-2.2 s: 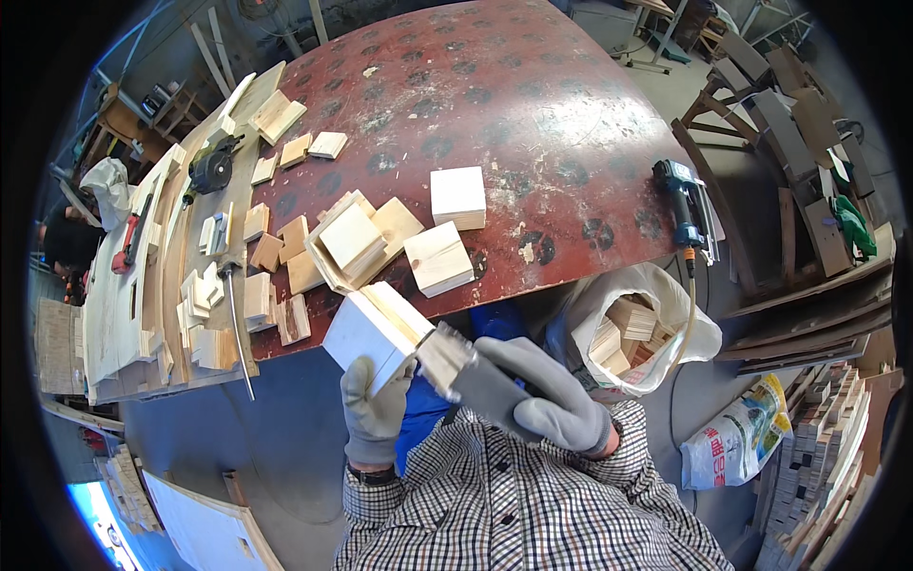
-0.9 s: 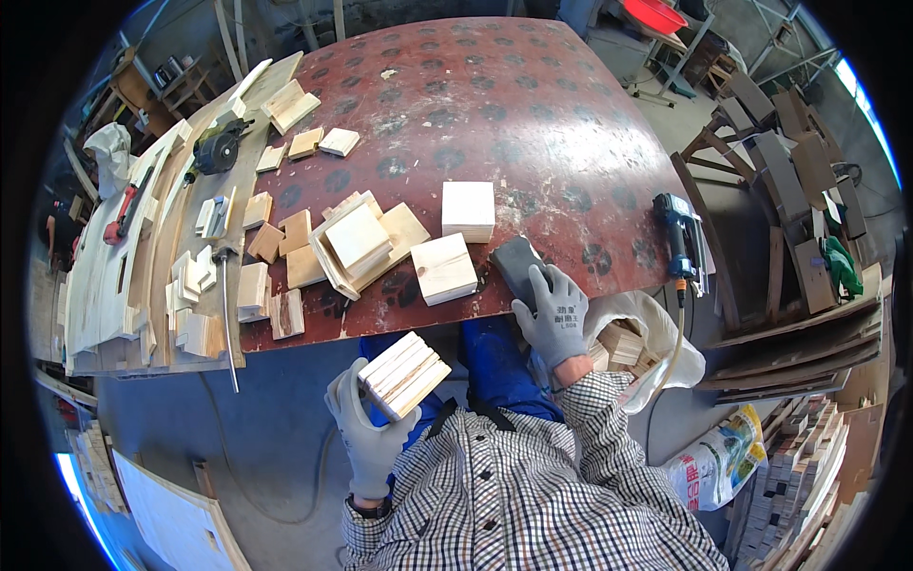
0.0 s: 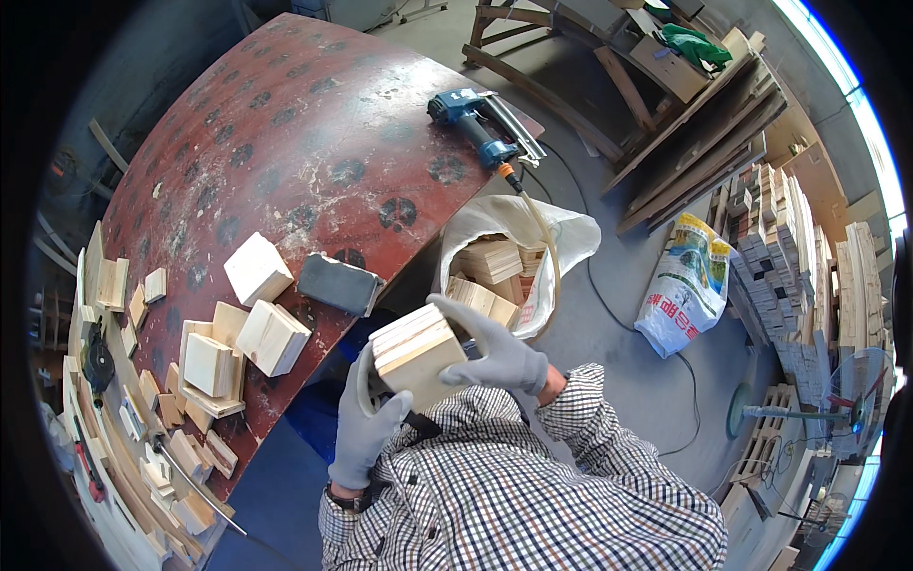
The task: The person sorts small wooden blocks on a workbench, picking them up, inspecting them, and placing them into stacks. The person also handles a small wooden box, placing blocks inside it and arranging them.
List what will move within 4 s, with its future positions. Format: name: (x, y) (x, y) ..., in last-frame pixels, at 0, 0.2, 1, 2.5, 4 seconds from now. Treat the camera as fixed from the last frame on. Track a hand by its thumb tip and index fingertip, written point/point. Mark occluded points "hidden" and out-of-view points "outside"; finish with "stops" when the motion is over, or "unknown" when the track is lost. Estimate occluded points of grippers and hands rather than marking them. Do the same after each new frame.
layered plywood block: (418, 357) (500, 261) (518, 280) hidden hidden
layered plywood block: (258, 270) (258, 270) (258, 270) (260, 256) (231, 456)
left hand: (407, 394)/(378, 348) (443, 344)/(427, 351) (478, 335)/(487, 353) (316, 501)/(314, 490) (219, 509)/(213, 436)
right hand: (443, 379)/(435, 297) (506, 284)/(527, 233) (530, 279)/(520, 262) (248, 295)/(261, 223) (276, 460)/(209, 352)

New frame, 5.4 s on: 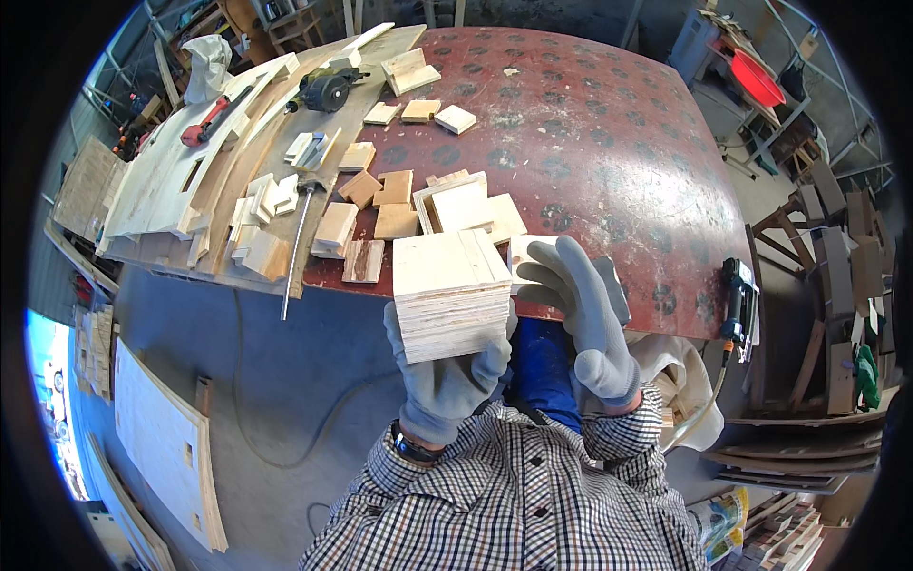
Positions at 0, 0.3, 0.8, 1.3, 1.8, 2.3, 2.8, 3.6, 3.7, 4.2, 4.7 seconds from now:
dark grey sanding block: (612, 288) (612, 288) (612, 288) (612, 288) (612, 288) (595, 281) (631, 321) (616, 321) (605, 329) (572, 335) (587, 324)
layered plywood block: (451, 293) (454, 297) (515, 307) (572, 331) (595, 329) (603, 339) (525, 329) (472, 346) (474, 349) (490, 341) (502, 337)
left hand: (465, 344)/(455, 281) (412, 337)/(446, 277) (462, 307)/(515, 287) (580, 361)/(556, 303) (591, 368)/(620, 351) (589, 377)/(616, 355) (524, 370)/(507, 291) (484, 400)/(442, 306) (485, 415)/(445, 301) (491, 399)/(458, 297) (502, 388)/(472, 298)
right hand: (595, 372)/(563, 239) (593, 369)/(562, 237) (581, 348)/(570, 248) (586, 354)/(621, 320) (634, 307)/(661, 286) (579, 301)/(615, 263) (595, 379)/(624, 304) (617, 340)/(603, 276) (605, 354)/(589, 283) (557, 357)/(567, 293) (586, 362)/(587, 287)

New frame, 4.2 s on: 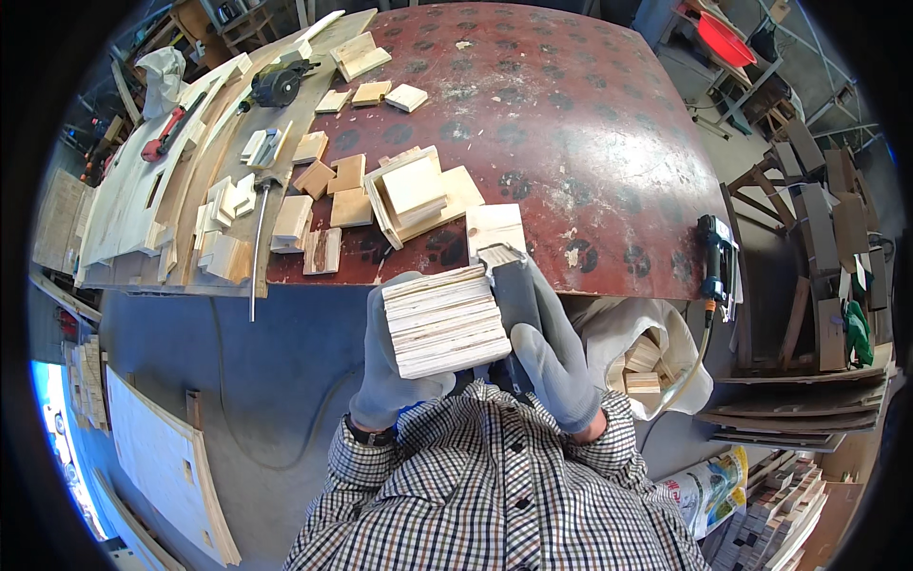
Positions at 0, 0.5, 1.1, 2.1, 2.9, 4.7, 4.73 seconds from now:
dark grey sanding block: (515, 307) (524, 294) (516, 299) (495, 279) (463, 340) (528, 291) (527, 291)
layered plywood block: (445, 321) (459, 316) (432, 329) (428, 321) (397, 295) (480, 364) (478, 364)
left hand: (451, 382)/(409, 277) (464, 369)/(424, 277) (405, 384)/(415, 303) (401, 357)/(416, 302) (357, 316)/(401, 273) (485, 415)/(458, 331) (484, 414)/(456, 330)
right hand: (515, 332)/(523, 262) (545, 335)/(544, 254) (514, 352)/(527, 260) (491, 334)/(507, 253) (480, 394)/(451, 316) (541, 326)/(535, 266) (540, 326)/(534, 267)

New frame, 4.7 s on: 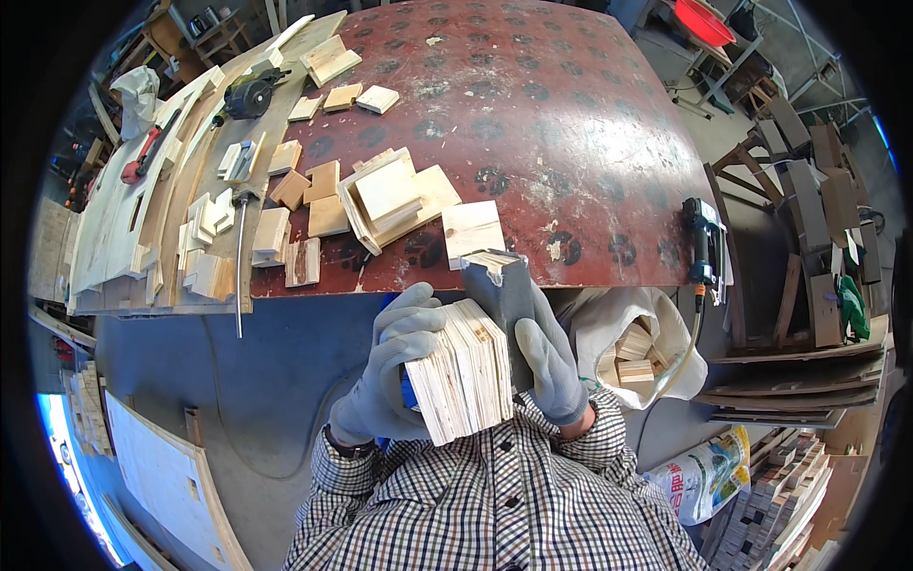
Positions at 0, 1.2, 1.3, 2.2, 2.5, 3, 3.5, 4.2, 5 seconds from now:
dark grey sanding block: (501, 297) (496, 316) (497, 315) (477, 318) (462, 327) (440, 305) (436, 320) (455, 362) (450, 300)
layered plywood block: (459, 370) (443, 348) (443, 348) (419, 324) (413, 318) (427, 357) (426, 364) (427, 310) (425, 340)
left hand: (471, 419)/(433, 339) (440, 393)/(407, 303) (440, 397)/(401, 297) (445, 371)/(423, 294) (457, 363)/(389, 281) (463, 381)/(411, 289) (465, 395)/(423, 298) (457, 375)/(384, 279) (454, 377)/(400, 278)
right hand: (520, 328)/(512, 266) (504, 327)/(504, 272) (505, 327)/(504, 272) (481, 371)/(503, 289) (479, 385)/(478, 305) (455, 361)/(446, 286) (454, 373)/(436, 307) (470, 409)/(446, 343) (462, 362)/(447, 288)

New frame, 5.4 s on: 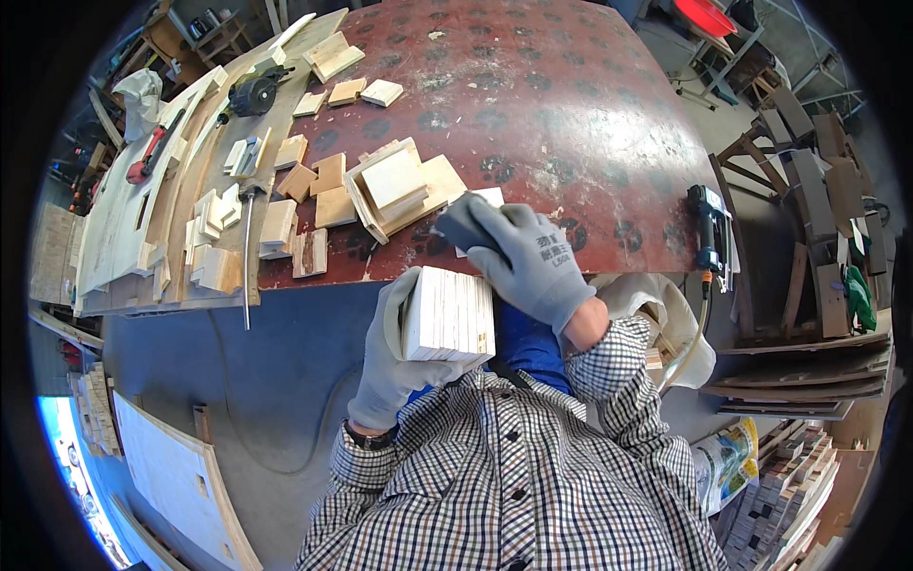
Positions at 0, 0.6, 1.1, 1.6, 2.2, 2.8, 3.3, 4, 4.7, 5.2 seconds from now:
dark grey sanding block: (468, 226) (506, 274) (453, 332) (471, 252) (481, 240) (454, 268) (505, 241) (488, 264) (469, 280) (501, 285)
layered plywood block: (449, 315) (438, 297) (394, 326) (422, 333) (408, 326) (401, 324) (372, 316) (415, 319) (424, 321) (399, 299)
left hand: (452, 369)/(420, 272) (417, 338)/(423, 291) (364, 324)/(393, 287) (362, 317)/(399, 287) (336, 310)/(396, 276) (343, 308)/(393, 278) (358, 291)/(411, 279) (363, 316)/(389, 289) (405, 308)/(421, 292) (364, 302)/(377, 276)
right hand: (474, 266)/(477, 209) (520, 272)/(508, 229) (474, 383)/(462, 298) (478, 280)/(486, 225) (480, 271)/(491, 216) (454, 333)/(460, 252) (503, 267)/(524, 196) (493, 299)/(505, 225) (475, 318)/(485, 243) (497, 286)/(498, 240)

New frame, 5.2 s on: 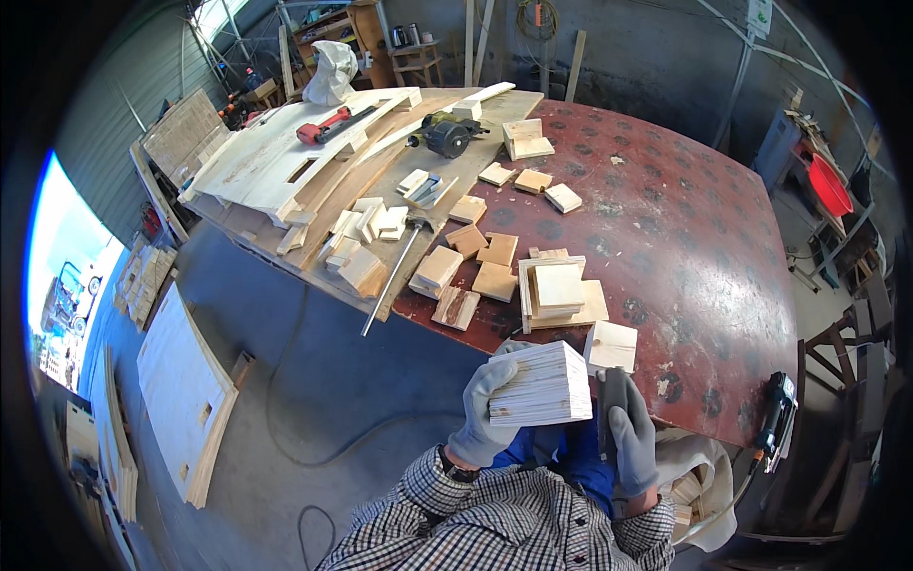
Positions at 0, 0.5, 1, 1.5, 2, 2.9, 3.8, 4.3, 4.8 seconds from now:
dark grey sanding block: (613, 407) (668, 382) (663, 388) (634, 374) (617, 400) (600, 432) (594, 441) (596, 426) (659, 437)
layered plywood block: (541, 385) (614, 379) (611, 399) (593, 411) (612, 460) (590, 502) (591, 508) (587, 499) (578, 489)
thin wood splinter: hidden hidden hidden hidden hidden (606, 484) (408, 387) hidden hidden
left hand: (513, 375)/(530, 360) (592, 409)/(588, 355) (582, 470)/(585, 349) (569, 471)/(565, 371) (593, 521)/(620, 396) (593, 483)/(591, 464) (408, 399)/(398, 380) (580, 500)/(602, 424) (557, 506)/(579, 424)
right hand: (614, 407)/(624, 371) (650, 422)/(678, 382) (647, 437)/(667, 408) (630, 420)/(638, 379) (669, 464)/(615, 431) (641, 485)/(583, 446) (633, 477)/(576, 461) (625, 474)/(577, 442) (657, 454)/(630, 426)

